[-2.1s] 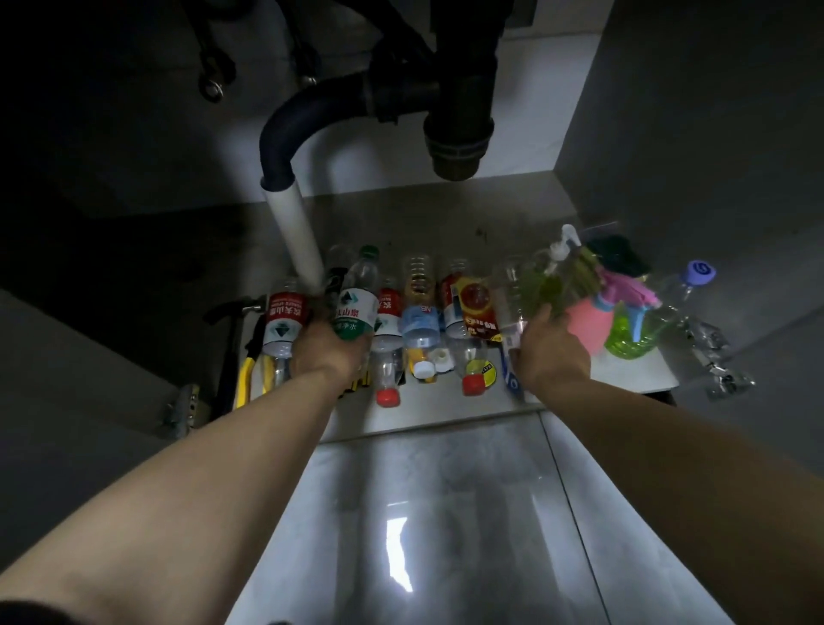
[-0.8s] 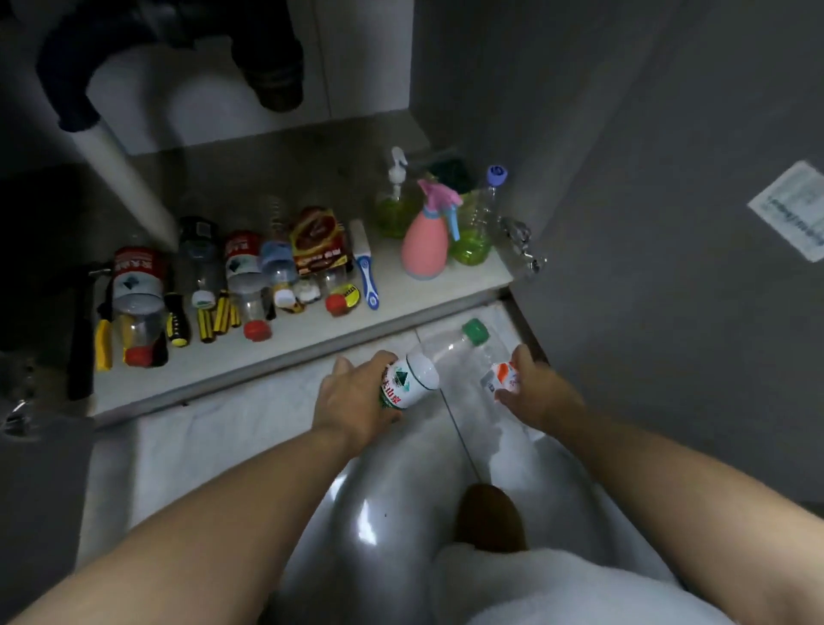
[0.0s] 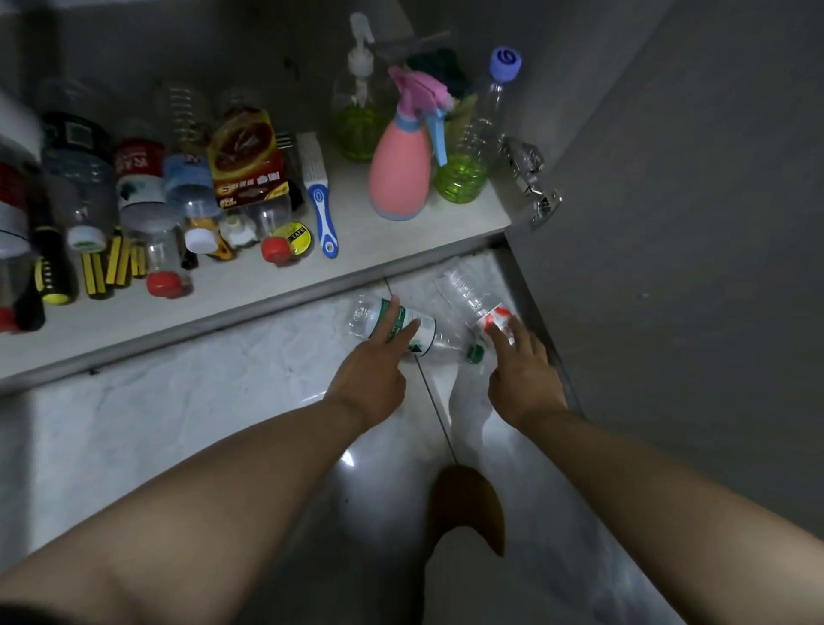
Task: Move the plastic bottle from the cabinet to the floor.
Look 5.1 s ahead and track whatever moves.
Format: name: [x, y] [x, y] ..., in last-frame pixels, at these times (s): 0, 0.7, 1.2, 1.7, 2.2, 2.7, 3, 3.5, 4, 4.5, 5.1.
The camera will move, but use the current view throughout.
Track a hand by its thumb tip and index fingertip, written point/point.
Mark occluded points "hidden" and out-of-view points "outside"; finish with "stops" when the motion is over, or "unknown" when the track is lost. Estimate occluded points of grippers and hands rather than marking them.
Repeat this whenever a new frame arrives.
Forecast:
clear bottle with green cap and green-white label: [412, 329] [441, 316] [492, 296] stops
clear bottle with orange-red and white label: [480, 304] [499, 303] [526, 300] stops
clear bottle with red cap and red label: [8, 232] [8, 232] [8, 232] [8, 232] [8, 232] outside outside [242, 294] [366, 368] [418, 322] [421, 318]
clear bottle with light blue label: [189, 174] [189, 174] [189, 174] [189, 174] [189, 174] [189, 174] [177, 153] [373, 313] [423, 353] [455, 325] [461, 320]
left hand: [392, 374]/[414, 316] [447, 360]/[436, 318] [500, 337]/[490, 304] [340, 330]/[366, 318] [3, 262]/outside [4, 250]/outside outside [236, 370]/[238, 307] [388, 394]/[351, 373] [425, 376]/[411, 324] [432, 370]/[427, 321]
right hand: [502, 377]/[493, 320] [490, 379]/[508, 325] [511, 385]/[527, 331] [451, 375]/[431, 358] [227, 282]/[221, 270] [172, 215]/[170, 149] [181, 221]/[190, 147] [395, 378]/[388, 281] [429, 400]/[426, 340] [485, 376]/[478, 319] [482, 388]/[475, 327]

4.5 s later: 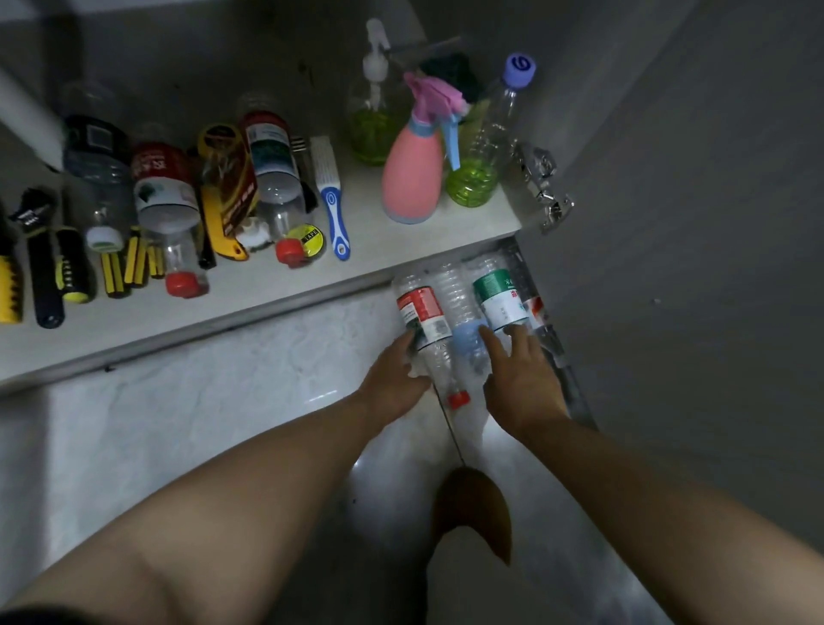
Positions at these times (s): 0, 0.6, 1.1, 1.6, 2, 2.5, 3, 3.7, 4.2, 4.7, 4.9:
clear bottle with red cap and red label: [427, 325] [432, 321] [400, 333] stops
clear bottle with light blue label: [465, 329] [471, 324] [440, 328] stops
clear bottle with white cap and dark green label: [97, 165] [97, 165] [97, 165] [97, 165] [87, 136] [71, 145] [316, 366] [352, 351] [353, 350] [353, 363] [353, 363]
clear bottle with red cap and red label: [273, 167] [273, 167] [273, 167] [273, 167] [269, 164] [333, 180] [383, 363] [385, 332] stops
left hand: [434, 379]/[421, 327] [441, 373]/[437, 325] [334, 329]/[350, 307] [107, 229]/[98, 199] [122, 180]/[87, 166] [95, 214]/[61, 195] [334, 429]/[297, 393] [366, 383]/[360, 370] [371, 403]/[362, 370] [213, 301]/[224, 292] [146, 238]/[139, 220]
right hand: [494, 380]/[487, 323] [491, 392]/[485, 331] [436, 350]/[418, 314] [264, 234]/[306, 198] [259, 207]/[305, 189] [321, 247]/[363, 225] [382, 423]/[418, 377] [373, 421]/[383, 360] [382, 410]/[387, 356] [313, 314]/[308, 280] [273, 248]/[278, 237]

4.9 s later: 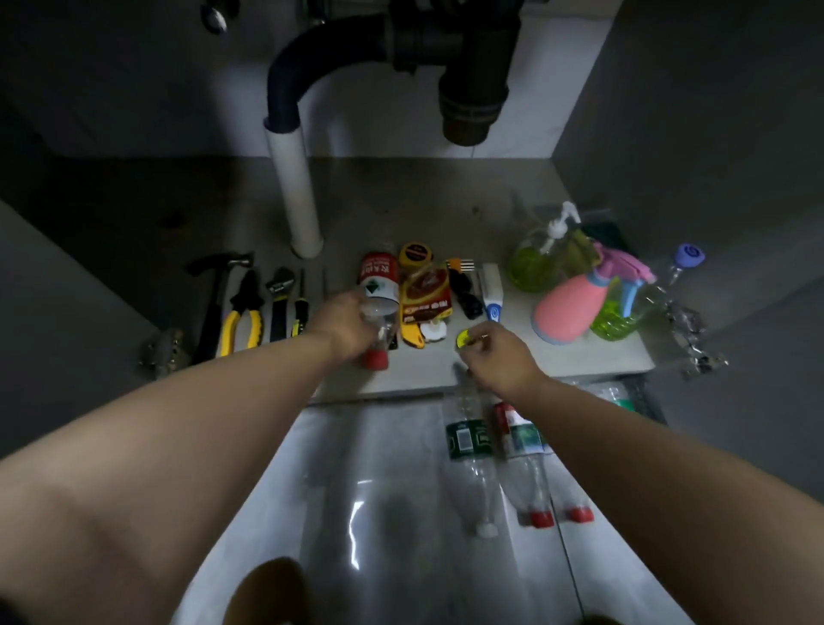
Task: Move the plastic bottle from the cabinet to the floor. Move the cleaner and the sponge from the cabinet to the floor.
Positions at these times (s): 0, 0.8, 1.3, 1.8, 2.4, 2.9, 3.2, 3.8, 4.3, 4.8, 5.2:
clear bottle with red cap and red label: [379, 291] [412, 308] [460, 474] [446, 449] [487, 428] [473, 427] [522, 460] [548, 440] [563, 460] [560, 449] [560, 449]
red and yellow packet: [426, 295] [483, 297] [580, 449] [606, 440] [621, 434] stops
left hand: [376, 323]/[369, 308] [435, 339]/[409, 309] [488, 503]/[456, 473] [470, 465]/[441, 446] [504, 463]/[485, 452] [467, 416]/[462, 433] [512, 439]/[502, 449] [498, 477]/[491, 441] [477, 425]/[475, 405] [378, 375]/[386, 374] [451, 382]/[460, 375]
right hand: [465, 349]/[466, 340] [522, 322]/[521, 328] [627, 472]/[628, 483] [640, 478]/[629, 475] [624, 468]/[624, 465] [526, 463]/[536, 405] [527, 490]/[547, 442] [545, 453]/[574, 426] [535, 437]/[536, 395] [487, 399]/[485, 385] [594, 381]/[592, 337]

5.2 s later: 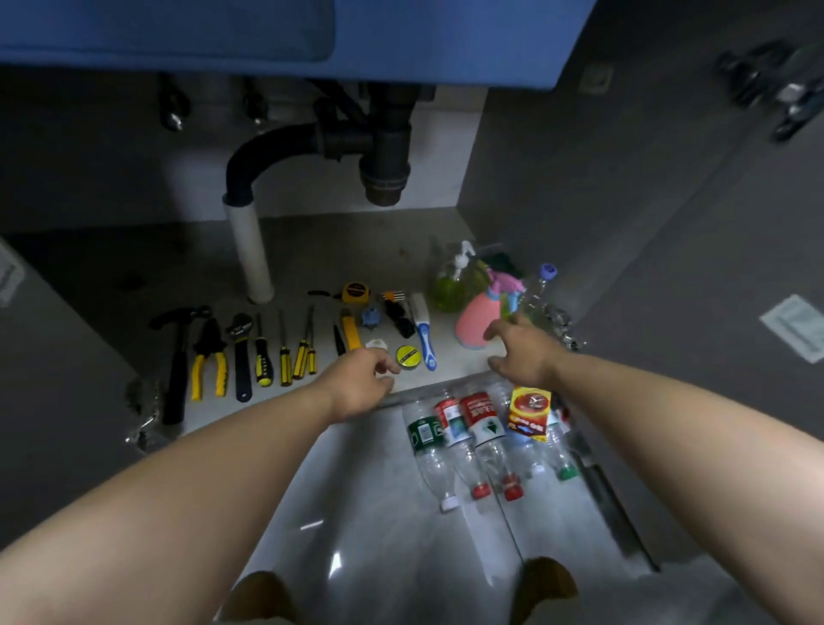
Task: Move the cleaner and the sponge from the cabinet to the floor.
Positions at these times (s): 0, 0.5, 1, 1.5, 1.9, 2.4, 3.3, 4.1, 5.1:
pink spray bottle: [480, 316] [480, 318] [464, 347] [476, 339] [476, 376] [463, 395] [417, 398] [385, 424] [389, 429]
purple-capped bottle of green liquid: [534, 298] [534, 298] [523, 305] [543, 317] [588, 451] [571, 492] [565, 498] stops
left hand: [392, 377]/[398, 372] [465, 353]/[459, 331] [485, 329]/[466, 307] [495, 319]/[483, 305] [513, 367]/[511, 338] [500, 387]/[496, 359] [427, 392]/[425, 351] [378, 340]/[384, 339] [417, 338]/[428, 337]
right hand: [490, 361]/[487, 333] [504, 292]/[506, 295] [524, 266]/[519, 264] [562, 299]/[561, 290] [611, 412]/[610, 403] [607, 482]/[592, 471] [457, 356]/[465, 363] [414, 400]/[413, 388] [466, 266]/[470, 248]

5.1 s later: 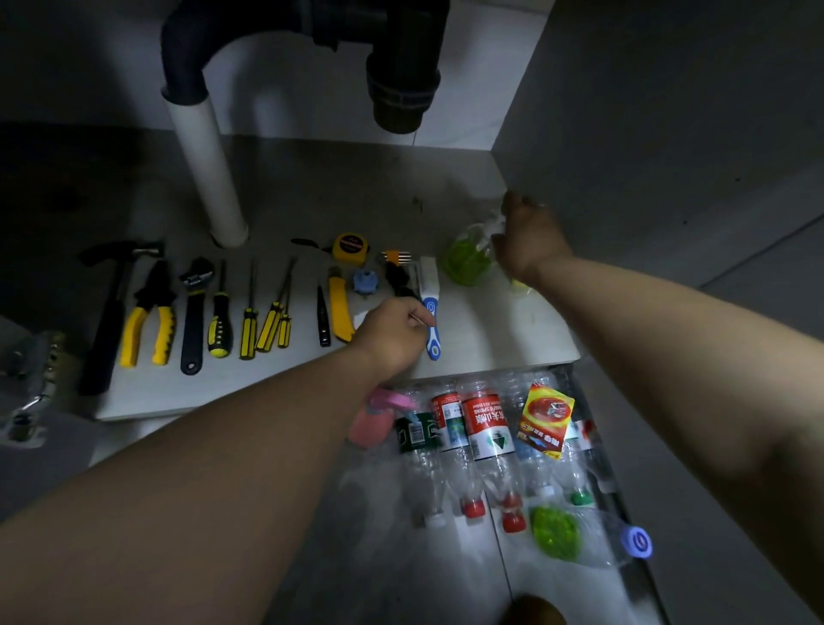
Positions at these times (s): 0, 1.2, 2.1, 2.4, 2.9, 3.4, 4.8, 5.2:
purple-capped bottle of green liquid: [582, 536] hidden [589, 538] [608, 538] [609, 529] [616, 528] [604, 524] [604, 524]
pump bottle of green soap: [472, 253] [563, 566] [549, 560] [558, 571] [571, 543] [572, 532] [547, 529] [547, 529]
bagged yellow-green sponges: [521, 277] [521, 277] [521, 277] [521, 277] [521, 277] [521, 277] [525, 242] [521, 256]
left hand: [418, 323]/[434, 324] [524, 507]/[527, 498] [594, 604]/[587, 585] [603, 610]/[596, 602] [605, 570]/[608, 567] [595, 566]/[597, 521] [425, 344]/[430, 327] [422, 335]/[430, 331]
right hand: [498, 232]/[507, 208] [622, 599]/[604, 591] [645, 568]/[639, 546] [658, 551]/[656, 535] [670, 547]/[652, 525] [695, 553]/[670, 527] [504, 261]/[539, 227] [533, 286]/[546, 246]

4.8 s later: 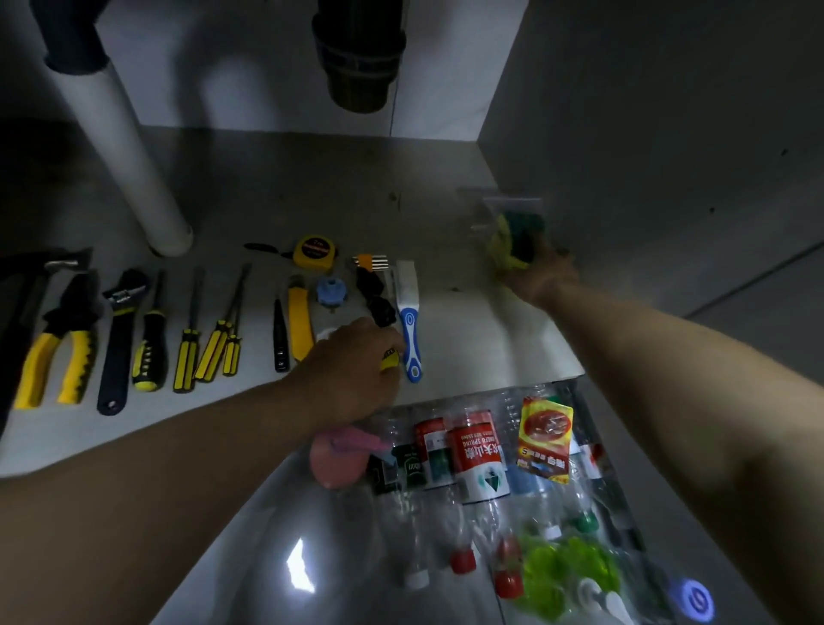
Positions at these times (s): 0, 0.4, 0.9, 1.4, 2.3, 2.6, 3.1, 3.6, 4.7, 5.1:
bagged yellow-green sponges: [518, 240] [514, 256] [545, 259] hidden hidden hidden hidden outside outside hidden
left hand: [400, 366]/[407, 345] [396, 356]/[406, 350] [452, 330]/[447, 339] [774, 223]/[488, 184] unknown
right hand: [494, 263]/[533, 222] [528, 291]/[542, 244] [574, 266]/[598, 232] unknown

